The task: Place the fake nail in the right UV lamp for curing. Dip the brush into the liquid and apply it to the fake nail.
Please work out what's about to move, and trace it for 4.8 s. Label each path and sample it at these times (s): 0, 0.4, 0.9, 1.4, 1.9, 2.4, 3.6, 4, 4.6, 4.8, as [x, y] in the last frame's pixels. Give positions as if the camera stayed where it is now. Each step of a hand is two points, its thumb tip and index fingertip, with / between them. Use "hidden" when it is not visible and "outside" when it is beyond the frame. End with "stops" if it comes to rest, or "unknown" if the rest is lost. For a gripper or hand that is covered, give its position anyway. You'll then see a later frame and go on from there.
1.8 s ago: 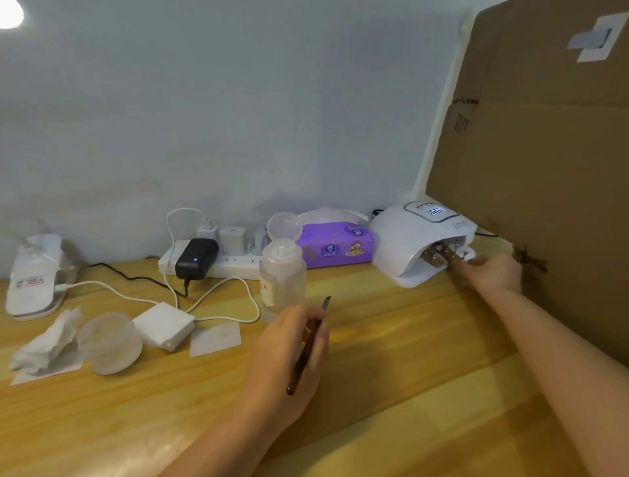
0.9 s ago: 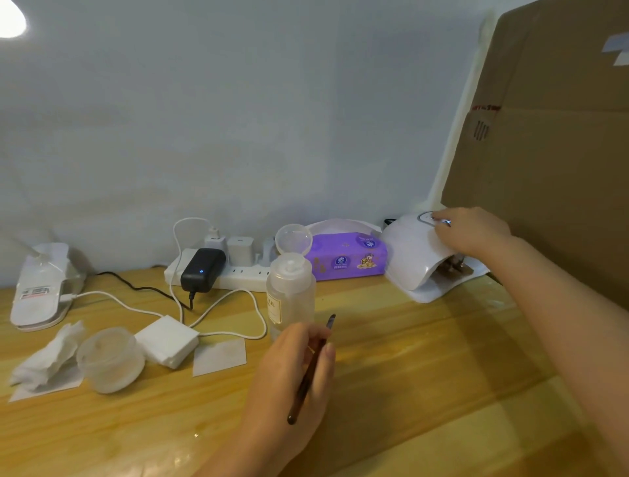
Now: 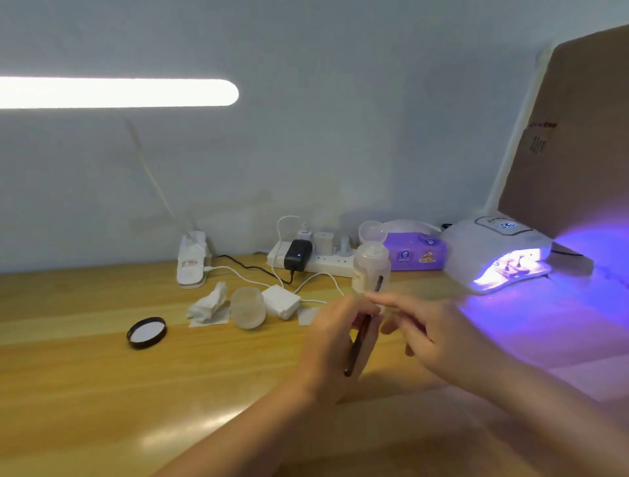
thin brown nail brush: [364, 327] [120, 375] [3, 337] [2, 346] outside outside [332, 300] [304, 317] [255, 355] [232, 325]
wooden fake nail stand: hidden outside outside outside outside outside [278, 343] [283, 360] [278, 365] [278, 365]
pink fake nail on metal peg: hidden hidden hidden hidden hidden hidden [307, 324] [315, 340] stops
pink fake nail on metal peg: hidden hidden hidden hidden hidden hidden [292, 327] [300, 343] stops
left hand: [370, 312]/[370, 313] [128, 385]/[133, 351] outside outside outside outside [246, 345]/[247, 315] [267, 360]/[260, 318] [272, 359]/[275, 346] [247, 326]/[252, 312]
right hand: [392, 317]/[361, 295] [146, 372]/[101, 350] [5, 362]/[3, 307] [11, 378]/outside [5, 384]/outside [16, 377]/outside [344, 313]/[327, 283] [323, 329]/[303, 294] [284, 365]/[259, 318] [302, 330]/[300, 273]

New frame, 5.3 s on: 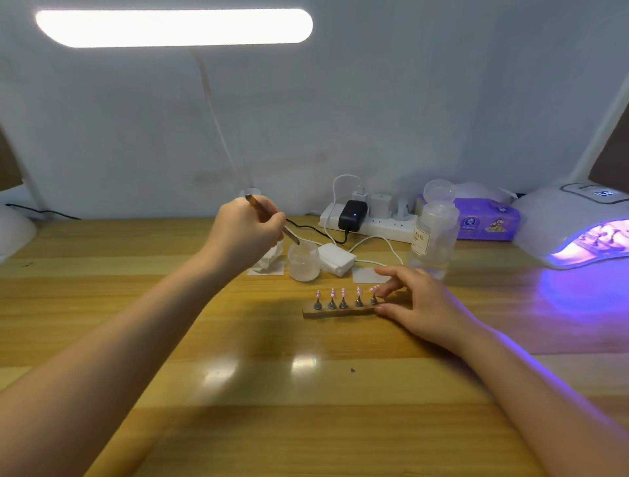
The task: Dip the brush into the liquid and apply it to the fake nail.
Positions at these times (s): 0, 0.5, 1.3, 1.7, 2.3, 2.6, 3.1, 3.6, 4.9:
thin brown nail brush: [272, 218] [293, 232] [254, 236] [312, 285] [330, 305] [328, 314] [324, 311] [322, 309] [328, 305]
wooden fake nail stand: [344, 311] [348, 297] stops
pink fake nail on metal peg: [374, 296] [378, 285] [375, 285] [381, 273] [376, 274] stops
left hand: [276, 214]/[283, 224] [299, 223]/[300, 233] [256, 222]/[266, 229] [330, 274]/[334, 273] [347, 295]/[351, 280] [343, 298]/[348, 297] [340, 295]/[347, 294] [338, 293]/[346, 294] [343, 295]/[351, 285]
right hand: [374, 305]/[370, 264] [376, 291]/[382, 259] [377, 288]/[376, 287] [383, 279]/[378, 271] [378, 280]/[371, 268] stops

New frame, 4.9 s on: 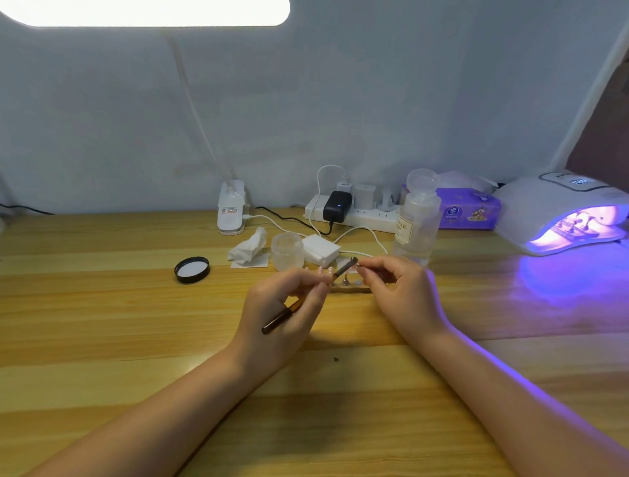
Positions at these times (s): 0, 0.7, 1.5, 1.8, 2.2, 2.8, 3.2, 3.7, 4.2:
thin brown nail brush: [310, 295] [300, 295] [301, 292] [304, 302] [310, 292] [308, 290] [302, 284] [297, 287] [299, 289]
left hand: [324, 284]/[333, 275] [314, 281]/[324, 281] [315, 278]/[325, 274] [320, 287]/[332, 285] [329, 283]/[334, 272] [324, 284]/[331, 273] [318, 277]/[326, 269] [307, 276]/[319, 276] [311, 278]/[323, 275]

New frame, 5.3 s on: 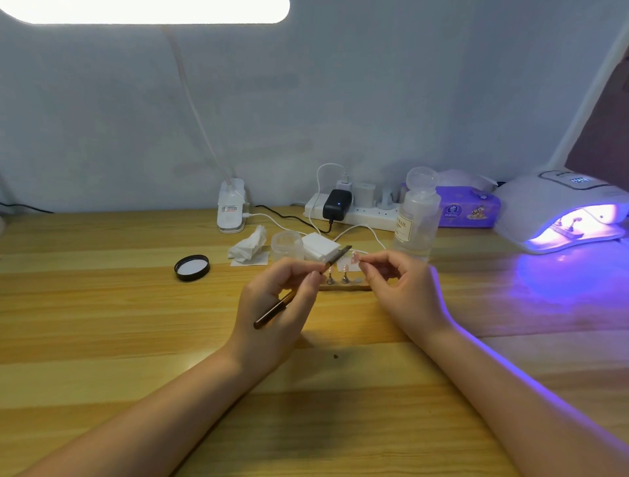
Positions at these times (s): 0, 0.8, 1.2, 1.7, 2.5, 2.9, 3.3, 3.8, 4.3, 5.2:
thin brown nail brush: [303, 286] [305, 299] [310, 290] [305, 297] [308, 290] [304, 285] [297, 287] [299, 286] [292, 280] [301, 297]
left hand: [317, 275]/[328, 266] [320, 284]/[334, 281] [325, 281]/[335, 269] [320, 284]/[334, 283] [322, 278]/[333, 270] [317, 275]/[331, 267] [309, 273]/[324, 271] [313, 270]/[327, 269] [303, 263]/[318, 262] [316, 279]/[330, 278]

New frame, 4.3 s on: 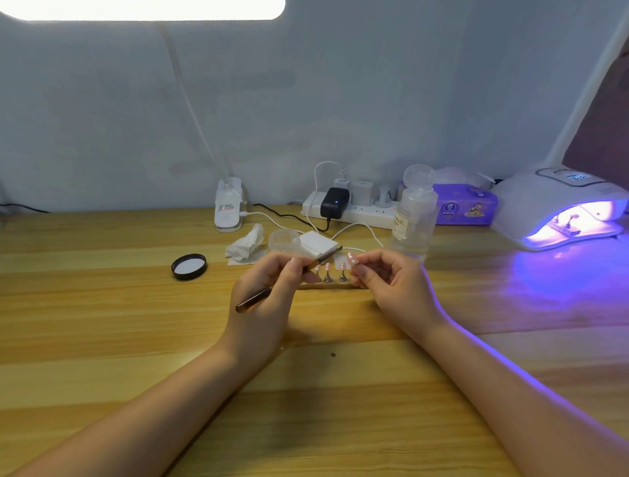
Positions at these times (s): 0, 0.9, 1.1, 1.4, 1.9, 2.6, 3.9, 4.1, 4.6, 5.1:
thin brown nail brush: [289, 278] [298, 295] [303, 285] [300, 294] [298, 295] [298, 282] [289, 270] [292, 271] [293, 276] [293, 277]
pink fake nail on metal peg: [352, 261] [353, 256] [351, 259] [351, 258] [356, 254] [354, 256] [360, 269] [359, 271] [363, 268] [367, 264]
left hand: [300, 261]/[315, 260] [313, 277]/[327, 276] [318, 273]/[328, 262] [312, 279]/[328, 279] [312, 279]/[328, 278] [310, 268]/[326, 265] [303, 263]/[308, 252] [305, 264]/[310, 255] [307, 268]/[314, 259] [308, 266]/[313, 260]
right hand: [352, 269]/[351, 260] [360, 266]/[356, 258] [358, 267]/[353, 258] [359, 265]/[354, 258] [363, 264]/[359, 256] [359, 265]/[354, 256] [358, 270]/[359, 271] [364, 275]/[368, 277] [364, 266]/[380, 284] [356, 269]/[362, 278]

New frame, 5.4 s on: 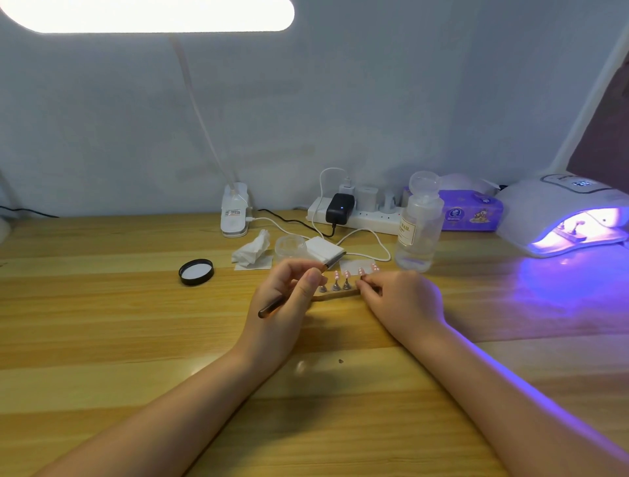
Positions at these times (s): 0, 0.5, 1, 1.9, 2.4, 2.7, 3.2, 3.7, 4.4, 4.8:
thin brown nail brush: [303, 283] [298, 276] [256, 215] [262, 208] [256, 213] [288, 272] [302, 294] [310, 307] [303, 307] [301, 308]
left hand: [318, 272]/[323, 268] [313, 265]/[318, 261] [271, 202]/[276, 219] [272, 199]/[276, 216] [278, 203]/[278, 211] [306, 258]/[312, 259] [324, 284]/[321, 262] [329, 296]/[332, 287] [322, 289]/[331, 290] [320, 291]/[331, 291]
right hand: [359, 275]/[362, 280] [363, 277]/[361, 283] [359, 283]/[353, 279] [354, 284]/[351, 283] [357, 278]/[353, 277] [358, 274]/[355, 267] stops

